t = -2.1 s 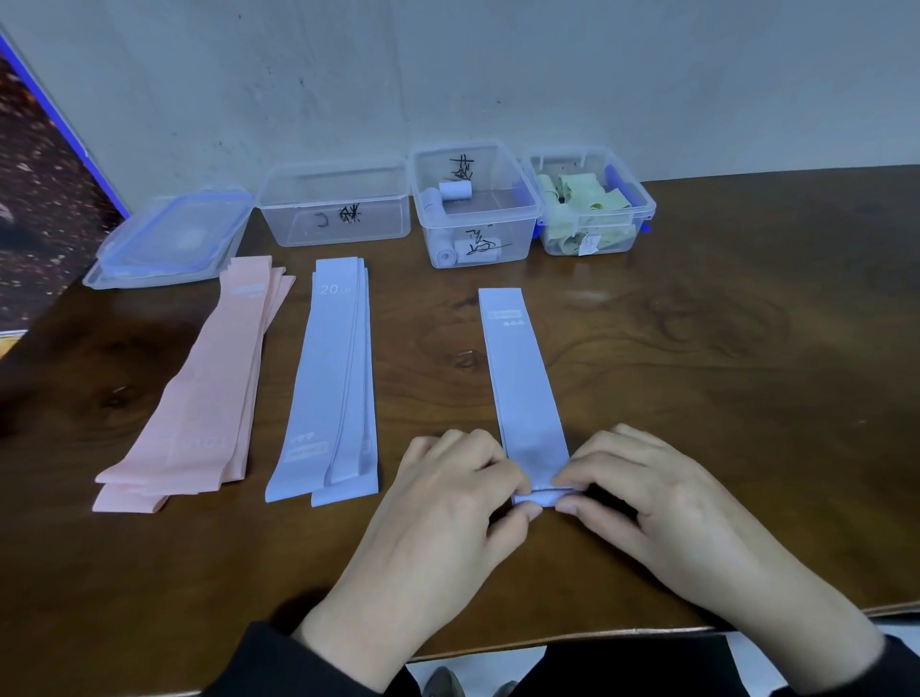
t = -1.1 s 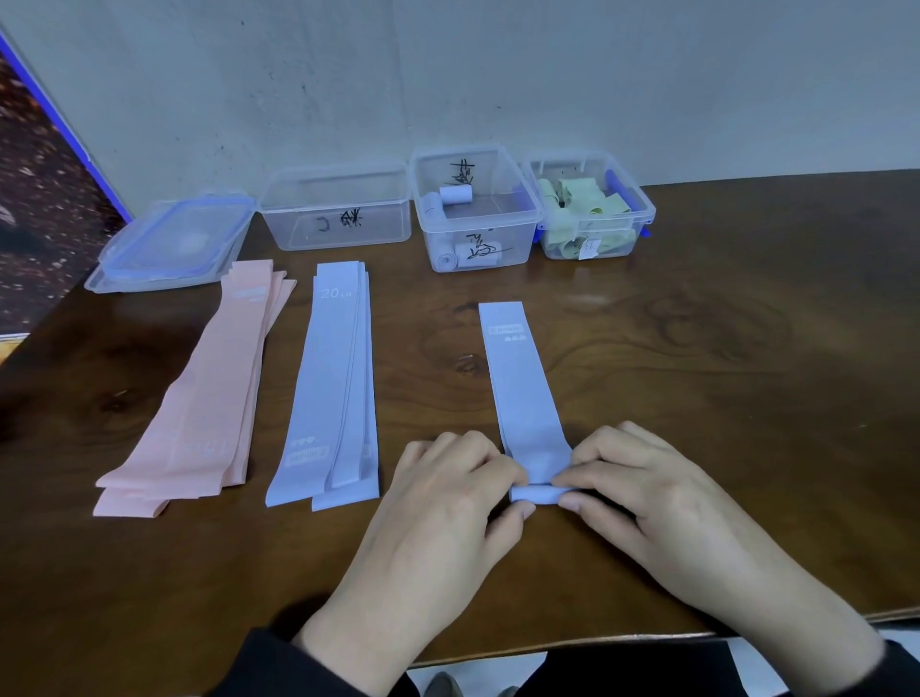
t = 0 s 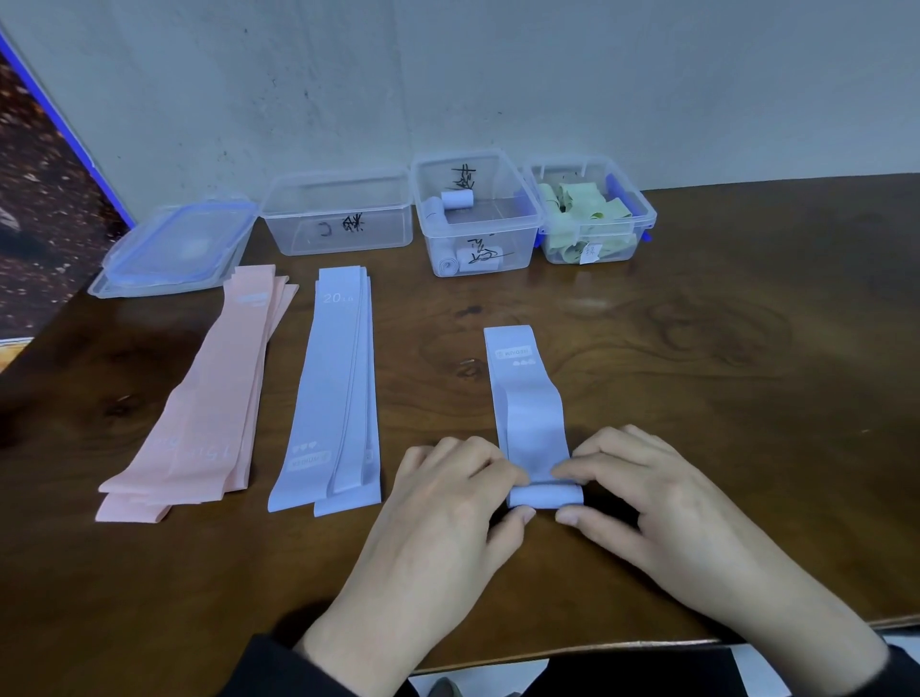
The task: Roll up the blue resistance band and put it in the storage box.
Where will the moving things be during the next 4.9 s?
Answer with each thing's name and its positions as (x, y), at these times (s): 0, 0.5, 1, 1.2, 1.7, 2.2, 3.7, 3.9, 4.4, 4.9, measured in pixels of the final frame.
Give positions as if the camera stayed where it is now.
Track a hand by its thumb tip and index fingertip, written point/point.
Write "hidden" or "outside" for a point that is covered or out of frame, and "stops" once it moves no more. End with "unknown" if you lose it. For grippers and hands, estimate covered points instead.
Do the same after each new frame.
blue resistance band: (530, 424) (531, 431) (532, 437) (532, 441) (532, 449) (534, 455) (536, 469) (537, 474) stops
left hand: (528, 507)/(527, 489) (528, 505)/(529, 488) (529, 503)/(525, 482) (528, 514)/(524, 479) (527, 511)/(525, 482) (531, 511)/(525, 480) (532, 502)/(527, 480) (535, 511)/(525, 476) (536, 511)/(523, 478) (531, 505)/(526, 468)
right hand: (562, 507)/(552, 485) (560, 514)/(553, 488) (562, 512)/(552, 485) (565, 498)/(552, 484) (561, 504)/(548, 479) (563, 510)/(550, 478) (558, 512)/(549, 480) (561, 506)/(553, 489) (562, 499)/(551, 476) (562, 496)/(551, 466)

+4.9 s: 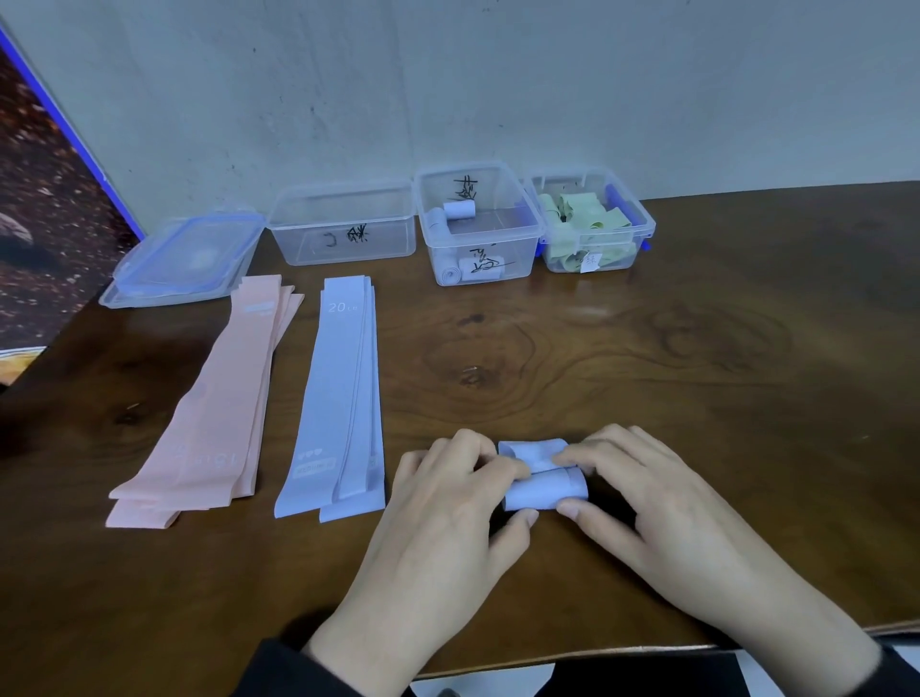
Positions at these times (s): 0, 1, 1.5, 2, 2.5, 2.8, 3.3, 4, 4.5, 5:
blue resistance band: (543, 483) (539, 464) (538, 330) (545, 347) (536, 341) (535, 340) (523, 330) (516, 326) (502, 326) (478, 306)
left hand: (533, 511)/(528, 475) (526, 480)/(524, 447) (531, 342)/(539, 282) (517, 370)/(540, 331) (521, 361)/(514, 297) (516, 347)/(526, 333) (508, 333)/(523, 337) (504, 329)/(518, 327) (495, 320)/(509, 325) (483, 293)/(484, 307)
right hand: (564, 502)/(553, 472) (543, 485)/(529, 455) (526, 369)/(523, 337) (527, 366)/(528, 353) (527, 369)/(528, 349) (534, 366)/(523, 335) (533, 349)/(524, 330) (537, 341)/(523, 325) (530, 343)/(533, 311) (509, 340)/(486, 303)

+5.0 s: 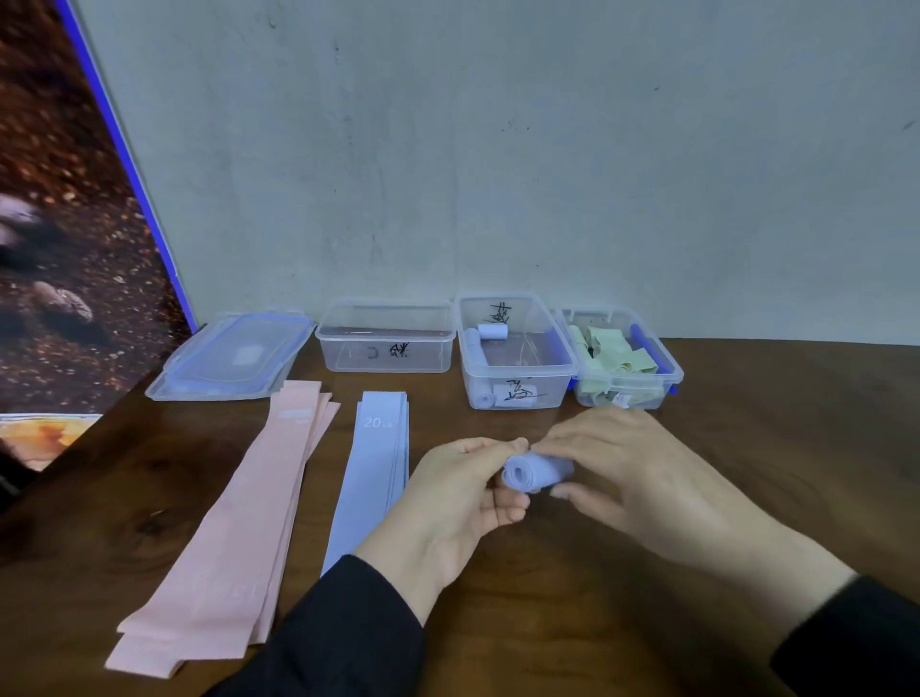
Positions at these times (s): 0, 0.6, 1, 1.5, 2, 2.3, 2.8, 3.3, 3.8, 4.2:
blue resistance band: (535, 471) (500, 340) (514, 329) (492, 339) (486, 336) (487, 335) (481, 330) (486, 342) (492, 346) (498, 293)
left hand: (529, 442)/(527, 453) (499, 340)/(512, 350) (455, 343)/(462, 343) (468, 350)/(462, 333) (469, 350)/(462, 331) (469, 349)/(463, 330) (468, 348)/(463, 336) (467, 351)/(466, 341) (466, 348)/(468, 337) (462, 340)/(462, 333)
right hand: (554, 495)/(533, 454) (524, 362)/(511, 345) (533, 339)/(527, 334) (509, 338)/(504, 337) (502, 335)/(494, 328) (501, 344)/(493, 330) (502, 324)/(506, 330) (516, 336)/(514, 331) (510, 342)/(501, 326) (521, 285)/(529, 278)

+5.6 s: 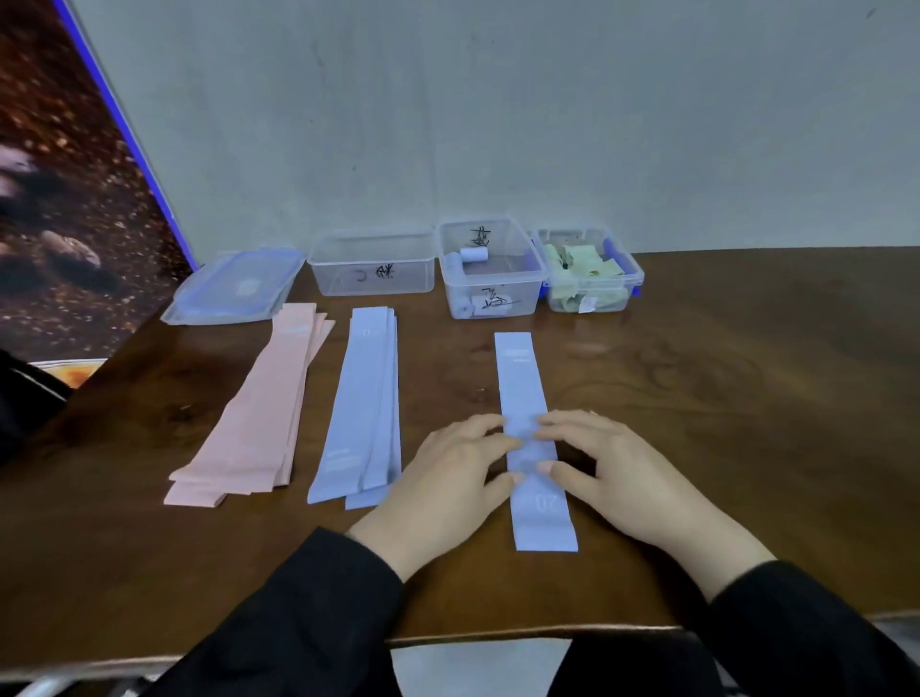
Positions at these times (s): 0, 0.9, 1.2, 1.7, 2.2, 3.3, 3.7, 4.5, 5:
blue resistance band: (529, 438) (526, 432) (528, 433) (526, 426) (525, 419) (526, 404) (523, 394) (522, 388) (520, 382)
left hand: (520, 462)/(525, 430) (529, 527)/(527, 534) (530, 535)/(526, 534) (529, 513)/(521, 519) (525, 507)/(520, 509) (525, 489)/(526, 470) (526, 472)/(524, 462) (514, 440)/(519, 426) (520, 427)/(519, 409)
right hand: (541, 460)/(526, 432) (550, 534)/(548, 541) (553, 545)/(543, 539) (552, 515)/(549, 524) (554, 506)/(541, 505) (551, 468)/(542, 470) (547, 463)/(534, 462) (539, 450)/(539, 438) (535, 438)/(533, 415)

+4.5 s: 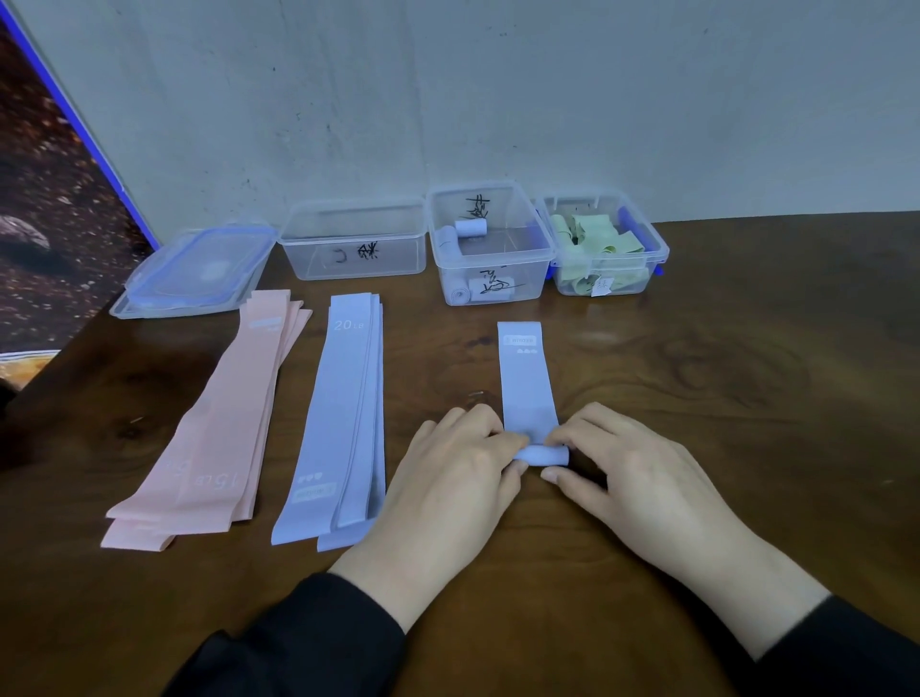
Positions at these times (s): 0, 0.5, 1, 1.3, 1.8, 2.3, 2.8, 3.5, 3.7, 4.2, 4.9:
blue resistance band: (529, 402) (527, 395) (527, 385) (526, 406) (522, 408) (528, 417) (527, 421) (528, 427) (528, 429) (531, 434) (531, 418)
left hand: (519, 457)/(525, 439) (526, 443)/(524, 418) (512, 425)/(514, 404) (517, 439)/(517, 428) (521, 449)/(518, 422) (518, 452)/(518, 428) (512, 446)/(514, 425) (515, 445)/(516, 415) (514, 443)/(516, 417) (521, 444)/(524, 409) (511, 421)/(517, 407)
right hand: (549, 472)/(549, 454) (545, 456)/(541, 426) (541, 439)/(534, 408) (547, 450)/(540, 443) (547, 448)/(536, 438) (546, 451)/(534, 441) (545, 452)/(531, 436) (546, 450)/(533, 433) (543, 460)/(537, 433) (545, 453)/(531, 430) (543, 413)/(530, 413)

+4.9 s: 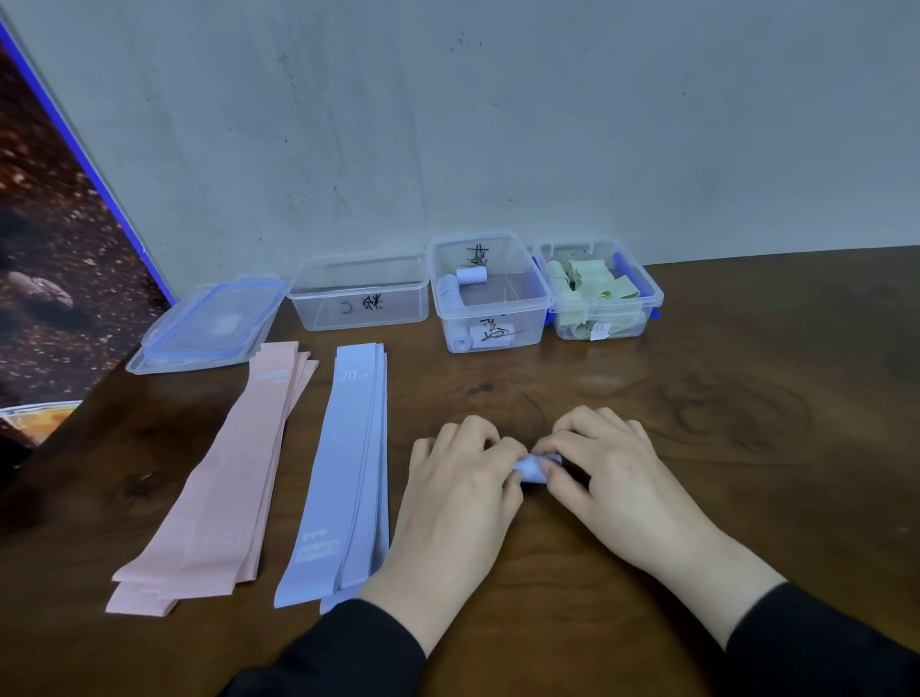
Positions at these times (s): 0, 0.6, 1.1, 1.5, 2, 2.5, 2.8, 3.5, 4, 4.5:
blue resistance band: (533, 469) (532, 448) (545, 423) (543, 427) (515, 359) (475, 256) (489, 244) (487, 263) (490, 270) (489, 270)
left hand: (513, 471)/(519, 456) (529, 449)/(525, 413) (526, 407)/(535, 397) (525, 402)/(528, 421) (508, 334)/(500, 345) (462, 240)/(468, 246) (408, 271)/(414, 270) (436, 282)/(448, 297) stops
right hand: (545, 464)/(532, 463) (534, 460)/(526, 436) (558, 428)/(540, 431) (563, 421)/(538, 432) (522, 376)/(510, 382) (481, 264)/(480, 274) (496, 250)/(506, 256) (501, 257)/(498, 261) (501, 260)/(503, 266) (497, 274)/(497, 268)

